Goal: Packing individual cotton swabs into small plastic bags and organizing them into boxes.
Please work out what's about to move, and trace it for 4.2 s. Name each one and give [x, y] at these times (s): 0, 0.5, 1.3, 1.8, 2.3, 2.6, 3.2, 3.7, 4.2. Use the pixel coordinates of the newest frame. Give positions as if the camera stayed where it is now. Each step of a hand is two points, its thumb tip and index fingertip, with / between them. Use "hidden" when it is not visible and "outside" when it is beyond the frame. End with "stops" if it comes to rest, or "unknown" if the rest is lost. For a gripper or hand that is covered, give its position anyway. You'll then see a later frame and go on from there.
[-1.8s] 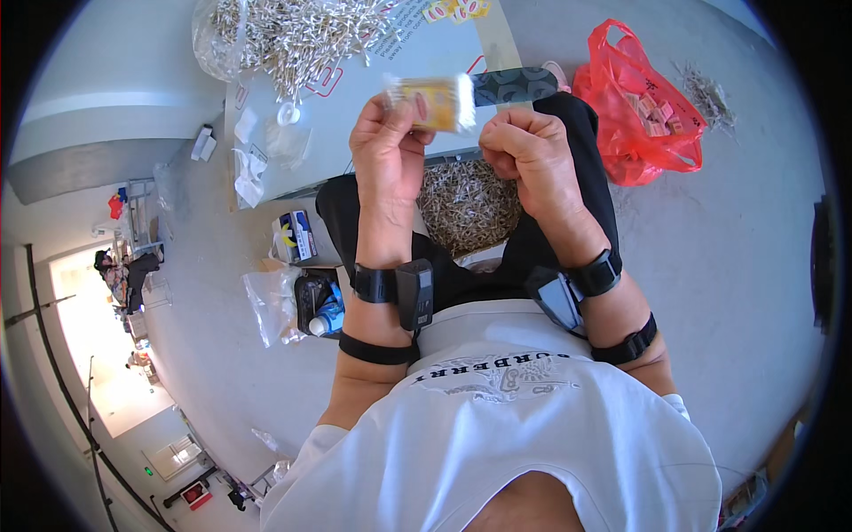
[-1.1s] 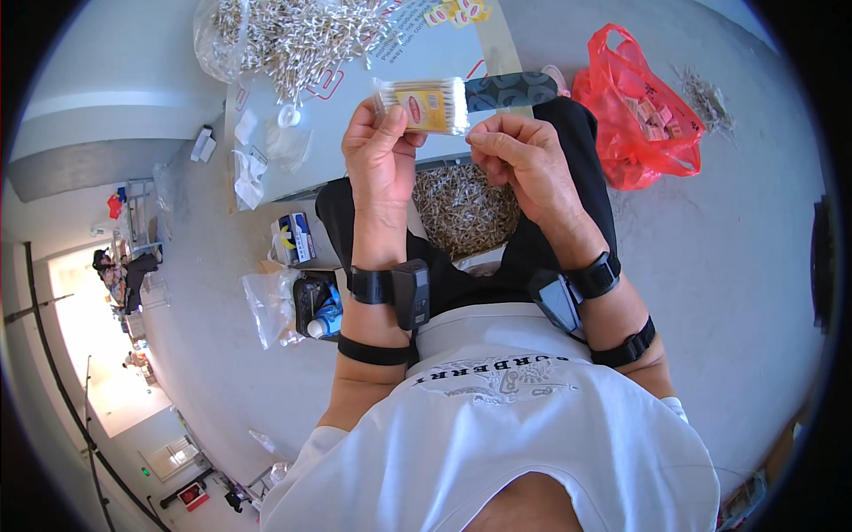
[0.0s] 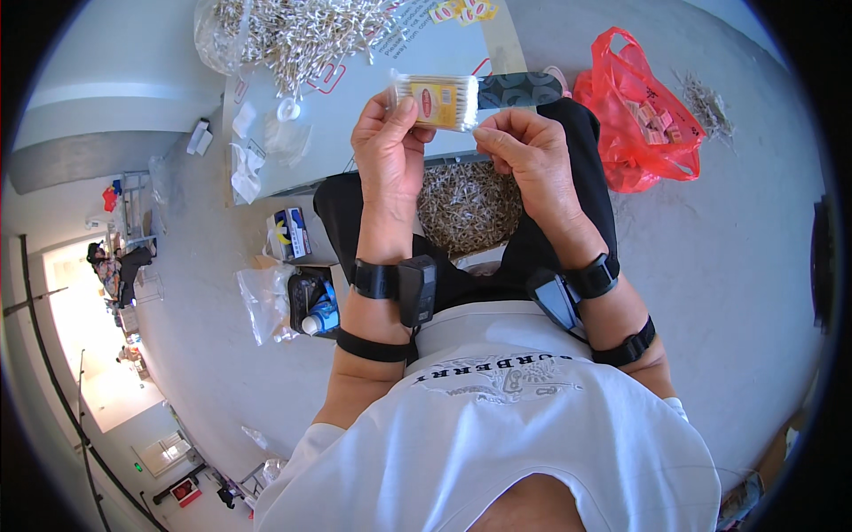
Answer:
small clear plastic zip bag: [434, 102] [448, 108] [447, 110] [470, 122] [465, 119] [461, 114] [475, 107] [469, 105] [465, 99]
bundle of cotton swabs with yellow label: [438, 102] [450, 108] [450, 110] [471, 122] [468, 120] [464, 114] [482, 106] [473, 105] [469, 99]
left hand: [407, 98]/[403, 89] [423, 103]/[411, 104] [421, 105]/[410, 111] [441, 109]/[436, 109] [431, 101]/[428, 98] [431, 104]/[427, 95] [427, 91]/[444, 103] [437, 100]/[440, 100] [439, 93]/[448, 95]
right hand: [479, 131]/[479, 136] [489, 127]/[491, 141] [496, 116]/[503, 73] [500, 140]/[480, 97] [493, 155]/[477, 89] [509, 124]/[499, 79] [513, 84]/[501, 110] [503, 79]/[486, 97] [482, 75]/[494, 97]

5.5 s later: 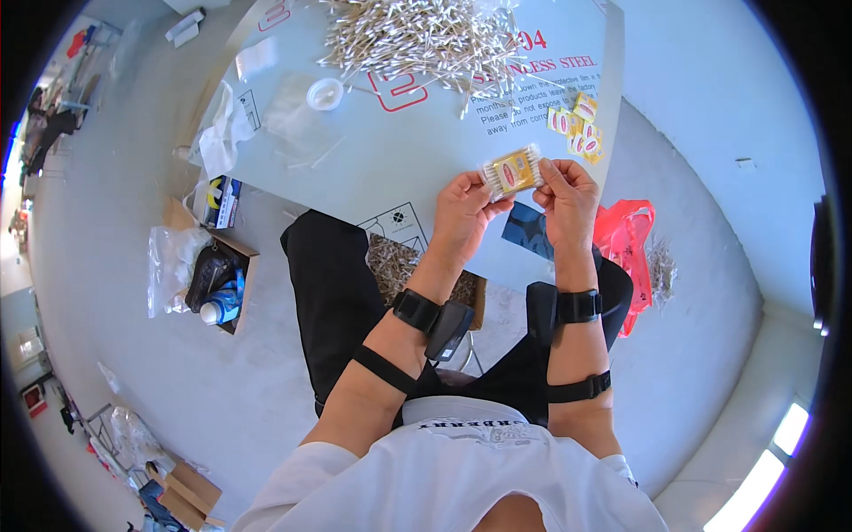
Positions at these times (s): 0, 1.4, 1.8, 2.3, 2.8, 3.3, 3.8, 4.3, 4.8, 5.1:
small clear plastic zip bag: [513, 172] [495, 168] [496, 169] [487, 165] [490, 161] [505, 144] [539, 142] [564, 179] [569, 194] [563, 189]
bundle of cotton swabs with yellow label: [513, 172] [499, 173] [500, 174] [492, 174] [493, 169] [505, 152] [495, 159] [496, 173] [482, 173] [482, 173]
left hand: [489, 183]/[493, 175] [494, 146]/[495, 143] [495, 153]/[492, 150] [496, 138]/[492, 136] [502, 127]/[499, 132] [498, 171]/[508, 112] [468, 168]/[491, 124] [496, 188]/[494, 140] [486, 76]/[484, 66] [492, 87]/[500, 77]
right hand: [545, 159]/[547, 168] [508, 155]/[515, 159] [506, 155]/[509, 154] [498, 151]/[500, 151] [503, 139]/[502, 144] [518, 134]/[516, 139] [564, 144]/[557, 148] [579, 182]/[571, 182] [585, 198]/[576, 199] [579, 195]/[569, 195]

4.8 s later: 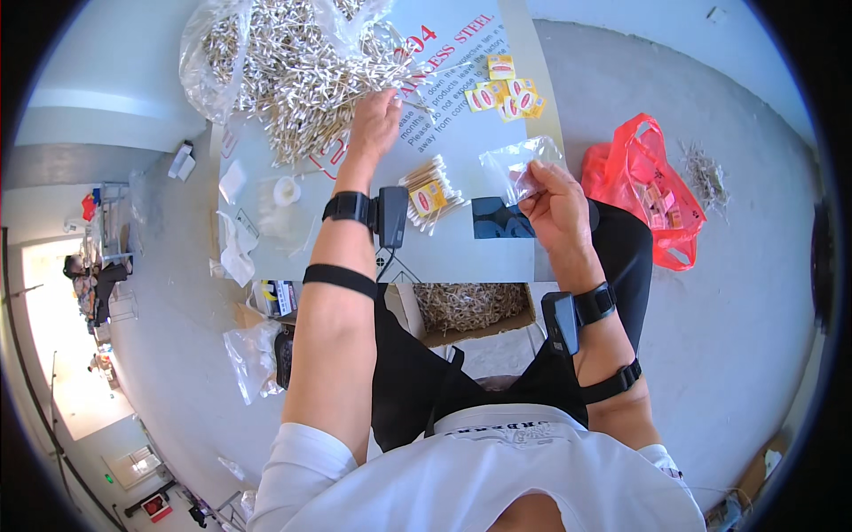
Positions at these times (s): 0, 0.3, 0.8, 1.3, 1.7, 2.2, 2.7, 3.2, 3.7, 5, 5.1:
small clear plastic zip bag: [520, 165] [508, 166] [483, 217] [471, 289] [505, 314] [507, 304] [497, 298] [499, 294] [497, 301] [479, 331] [480, 324]
left hand: [400, 101]/[398, 91] [410, 108]/[411, 94] [438, 230]/[445, 207] [454, 299]/[451, 302] [503, 318]/[492, 318] [492, 310]/[493, 306] [484, 310]/[482, 306] [491, 306]/[493, 311] [491, 304]/[488, 306] [481, 315]/[484, 310] [479, 309]/[483, 303]
right hand: [539, 160]/[529, 167] [528, 162]/[518, 168] [502, 220]/[501, 217] [502, 309]/[523, 289] [507, 311]/[508, 304] [510, 322]/[517, 313] [510, 297]/[512, 294] [507, 309]/[513, 299] [508, 297]/[503, 289] [541, 311]/[478, 334] [547, 308]/[479, 327]

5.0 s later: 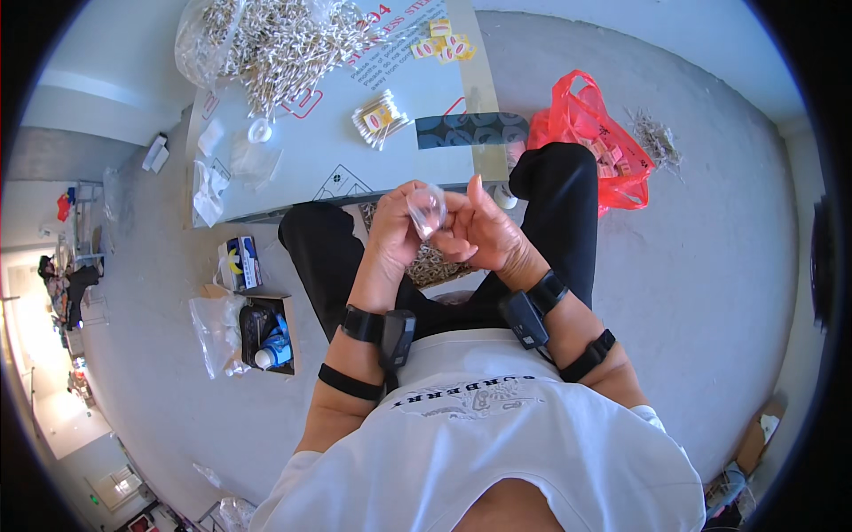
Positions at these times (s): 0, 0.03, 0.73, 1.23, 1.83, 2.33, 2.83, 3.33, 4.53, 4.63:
small clear plastic zip bag: [426, 210] [427, 204] [460, 179] [466, 185] [466, 190] [464, 193] [462, 205] [452, 184] [467, 198] [474, 221]
left hand: [428, 200]/[430, 196] [426, 196]/[429, 192] [409, 229]/[417, 185] [396, 204]/[399, 192] [425, 170]/[424, 187] [450, 174]/[449, 170] [451, 178]/[457, 187] [392, 165]/[390, 143] [445, 176]/[454, 167] [458, 211]/[457, 187]
right hand: [479, 177]/[425, 207] [484, 172]/[425, 201] [464, 192]/[453, 164] [480, 213]/[465, 171] [473, 183]/[463, 185] [480, 185]/[460, 179] [475, 207]/[453, 199] [476, 178]/[438, 166] [472, 184]/[455, 183] [467, 200]/[457, 202]

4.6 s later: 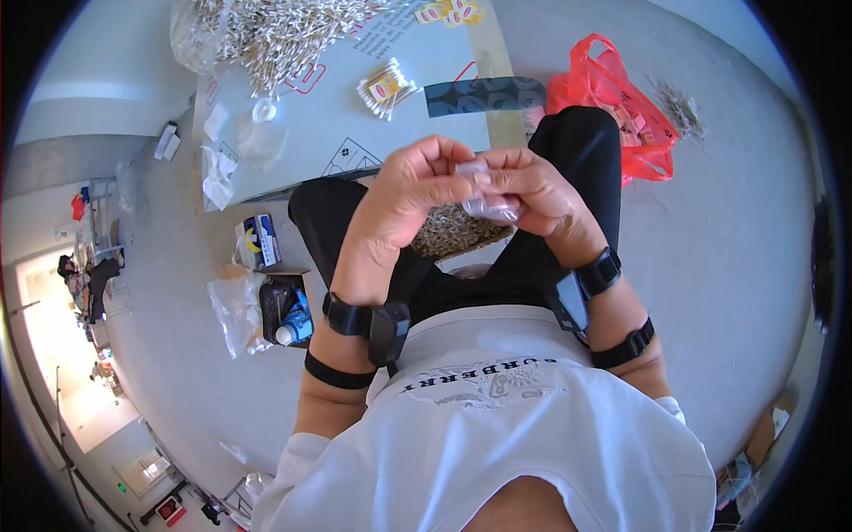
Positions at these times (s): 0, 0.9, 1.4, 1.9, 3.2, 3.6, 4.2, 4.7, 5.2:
small clear plastic zip bag: [486, 194] [472, 201] [453, 178] [438, 172] [445, 132] [443, 130] [449, 118] [444, 110] [448, 126]
left hand: [468, 184]/[467, 158] [464, 199]/[454, 198] [448, 164]/[434, 172] [452, 145]/[427, 168] [437, 143]/[420, 153] [432, 134]/[416, 142] [401, 125]/[396, 132] [445, 128]/[446, 118] [450, 136]/[450, 130]
right hand: [478, 171]/[467, 174] [480, 206]/[482, 188] [469, 195]/[475, 182] [479, 150]/[469, 156] [464, 161]/[484, 157] [465, 158]/[479, 159] [498, 116]/[494, 124] [483, 122]/[481, 126] [483, 98]/[479, 116]

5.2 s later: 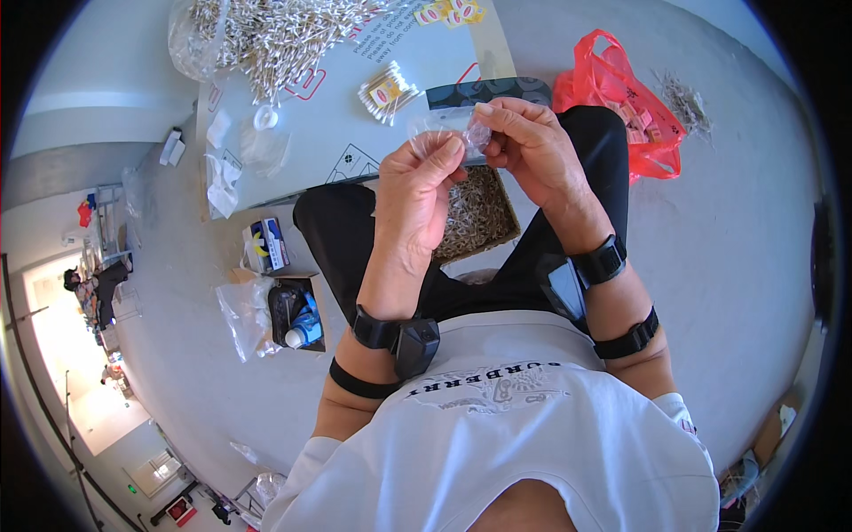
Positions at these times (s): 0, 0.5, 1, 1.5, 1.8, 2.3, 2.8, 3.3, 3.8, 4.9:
small clear plastic zip bag: [450, 134] [448, 133] [450, 135] [462, 136] [460, 134] [483, 150] [457, 133] [453, 132] [457, 129] [443, 134]
left hand: [453, 145]/[452, 138] [442, 141]/[447, 139] [442, 142]/[450, 141] [448, 144]/[462, 155] [470, 154]/[465, 153] [468, 153]/[496, 175] [470, 152]/[477, 156] [447, 146]/[460, 144] [468, 153]/[475, 136] [490, 162]/[474, 155]
right hand: [485, 104]/[482, 123] [483, 131]/[485, 140] [485, 127]/[485, 135] [496, 120]/[498, 130] [497, 123]/[497, 132] [501, 125]/[504, 134] [503, 132]/[503, 152] [520, 131]/[513, 144] [485, 154]/[483, 150] [477, 125]/[486, 139]

